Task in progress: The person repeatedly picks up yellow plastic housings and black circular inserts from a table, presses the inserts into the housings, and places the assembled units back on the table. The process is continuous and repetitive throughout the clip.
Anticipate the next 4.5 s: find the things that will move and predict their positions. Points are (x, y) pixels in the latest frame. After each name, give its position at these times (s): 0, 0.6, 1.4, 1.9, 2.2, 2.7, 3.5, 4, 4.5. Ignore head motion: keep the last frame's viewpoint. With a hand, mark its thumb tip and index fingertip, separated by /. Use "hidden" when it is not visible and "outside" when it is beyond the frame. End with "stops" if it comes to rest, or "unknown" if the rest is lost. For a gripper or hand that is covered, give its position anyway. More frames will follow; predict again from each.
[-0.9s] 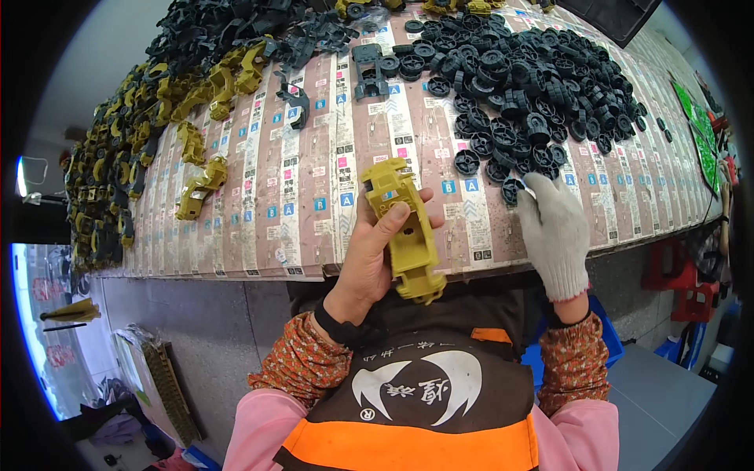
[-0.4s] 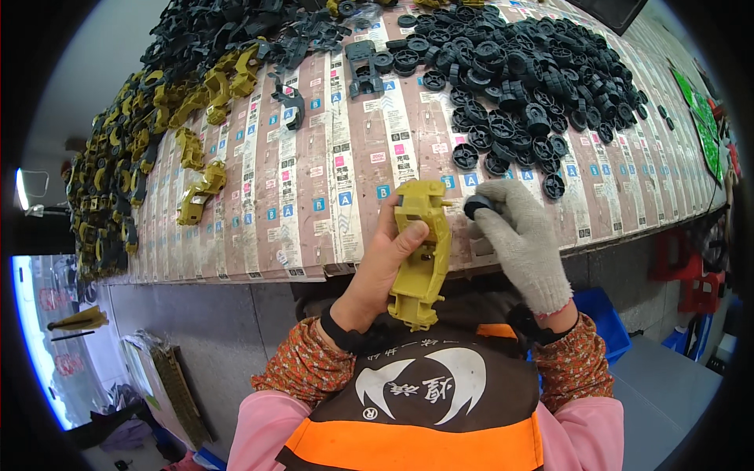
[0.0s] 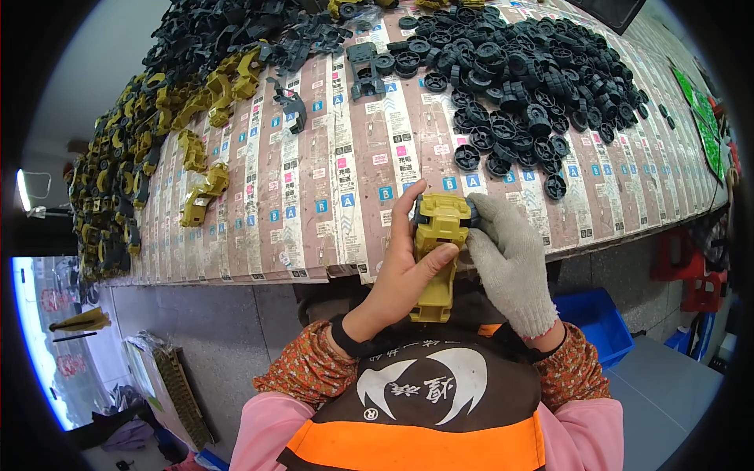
yellow plastic toy car housing: (438, 256) (462, 267) (407, 231) (405, 230) (406, 230) (406, 227) hidden hidden hidden
black plastic wheel: (471, 213) (449, 195) (414, 169) (413, 171) hidden hidden hidden hidden hidden
black plastic wheel: (555, 187) (520, 213) (455, 258) (452, 258) hidden hidden hidden hidden hidden
yellow plastic toy car housing: (203, 194) (203, 194) (203, 194) (203, 194) (203, 194) (203, 194) (203, 194) (206, 193) (258, 207)
left hand: (455, 247)/(422, 183) (483, 260)/(465, 191) (400, 194)/(381, 161) (405, 205)/(367, 157) (417, 215)/(361, 162) (419, 219)/(341, 173) (241, 188)/(237, 172) (224, 193)/(210, 170) (230, 177)/(263, 164)
right hand: (476, 232)/(473, 202) (541, 206)/(536, 200) (458, 273)/(458, 241) (460, 272)/(457, 242) (462, 284)/(452, 247) (432, 301)/(444, 237) outside (473, 141)/(455, 115) (498, 161)/(488, 146)

